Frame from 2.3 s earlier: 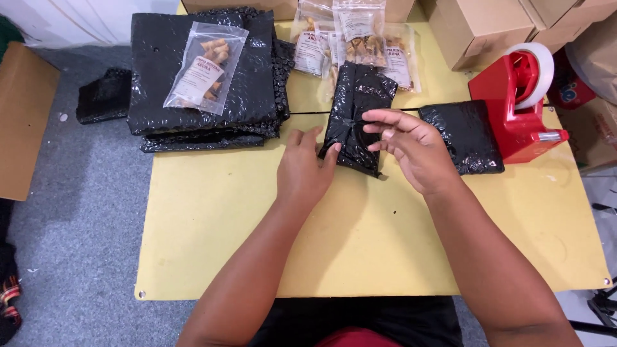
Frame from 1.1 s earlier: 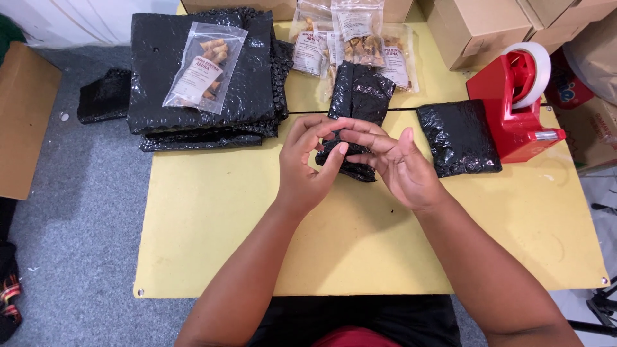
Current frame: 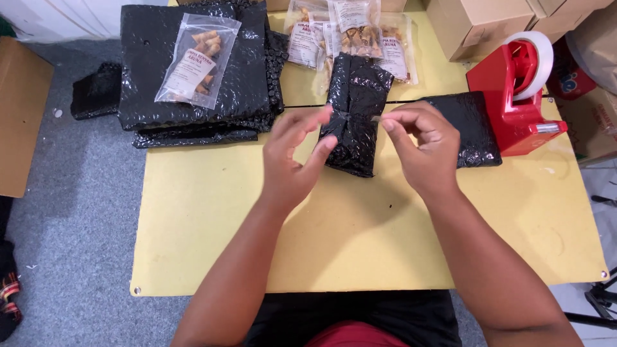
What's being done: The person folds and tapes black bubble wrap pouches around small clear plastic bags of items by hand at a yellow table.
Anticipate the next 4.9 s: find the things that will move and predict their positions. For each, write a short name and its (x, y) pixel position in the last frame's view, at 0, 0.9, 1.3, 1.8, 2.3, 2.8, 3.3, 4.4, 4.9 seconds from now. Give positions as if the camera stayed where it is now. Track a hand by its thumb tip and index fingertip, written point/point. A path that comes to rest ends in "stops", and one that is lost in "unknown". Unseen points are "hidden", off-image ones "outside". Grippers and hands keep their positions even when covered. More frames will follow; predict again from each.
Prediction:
black bubble wrap pouch: (355, 114) (343, 123) (345, 123) (346, 118) (346, 117) (344, 115) (361, 88) (329, 78) (335, 79)
strip of clear tape: (355, 117) (352, 167) (353, 169) (355, 165) (354, 163) (352, 161) hidden hidden hidden
left hand: (336, 137)/(331, 110) (338, 174)/(337, 159) (339, 174)/(338, 170) (336, 171)/(335, 165) (330, 167)/(332, 161) (331, 166)/(318, 145) (337, 138)/(330, 116) (316, 128)/(306, 106) (322, 131)/(310, 108)
right hand: (386, 120)/(387, 116) (367, 171)/(366, 153) (366, 172)/(363, 155) (372, 165)/(373, 145) (375, 162)/(376, 147) (374, 158)/(388, 122) (381, 144)/(403, 105) (343, 138)/(348, 139) (346, 139)/(352, 139)

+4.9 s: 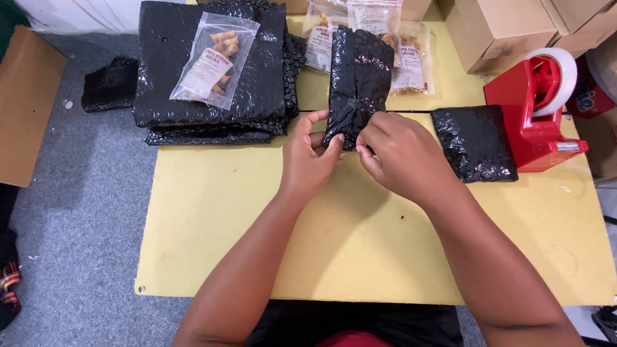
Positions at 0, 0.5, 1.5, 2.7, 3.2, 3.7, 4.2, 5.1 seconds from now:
black bubble wrap pouch: (359, 87) (360, 86) (365, 83) (365, 75) (355, 97) (408, 89) (379, 111) (380, 136)
left hand: (339, 138)/(328, 114) (341, 138)/(329, 114) (342, 141)/(330, 113) (332, 134)/(324, 112) (333, 134)/(330, 111) (386, 147)/(380, 105) (347, 112)/(361, 100) (367, 116)/(362, 118)
right hand: (363, 146)/(370, 148) (359, 151)/(364, 145) (369, 139)/(369, 135) (375, 129)/(377, 104) (374, 138)/(372, 116) (410, 106)/(427, 88) (418, 105)/(424, 79) (411, 108)/(412, 106)

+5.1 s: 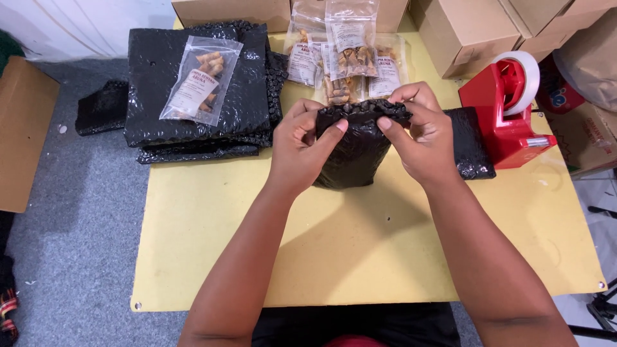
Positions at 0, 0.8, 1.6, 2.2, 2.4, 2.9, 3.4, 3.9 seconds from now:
black bubble wrap pouch: (355, 143) (345, 160) (346, 160) (346, 156) (345, 154) (340, 153) (342, 153) (341, 145)
left hand: (341, 125)/(337, 127) (339, 199)/(337, 198) (358, 201)/(356, 195) (357, 200)/(355, 192) (358, 201)/(357, 194) (346, 208)/(349, 196) (337, 201)/(338, 194) (359, 192)/(354, 185)
right hand: (382, 116)/(383, 113) (374, 197)/(370, 192) (368, 213)/(366, 184) (367, 206)/(368, 180) (371, 201)/(371, 184) (373, 195)/(370, 189) (374, 195)/(371, 189) (373, 188)/(369, 182)

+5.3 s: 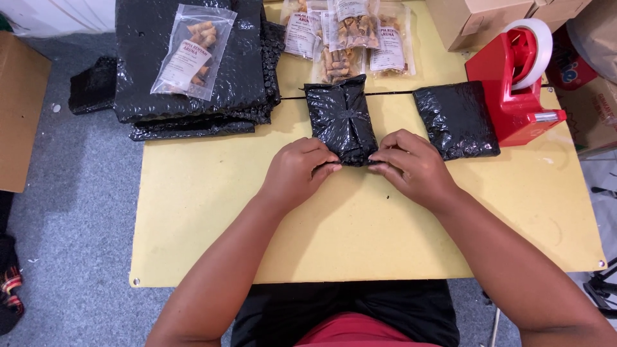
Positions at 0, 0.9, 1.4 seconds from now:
left hand: (337, 165)/(336, 161) (351, 165)/(349, 158) (349, 157)/(347, 158)

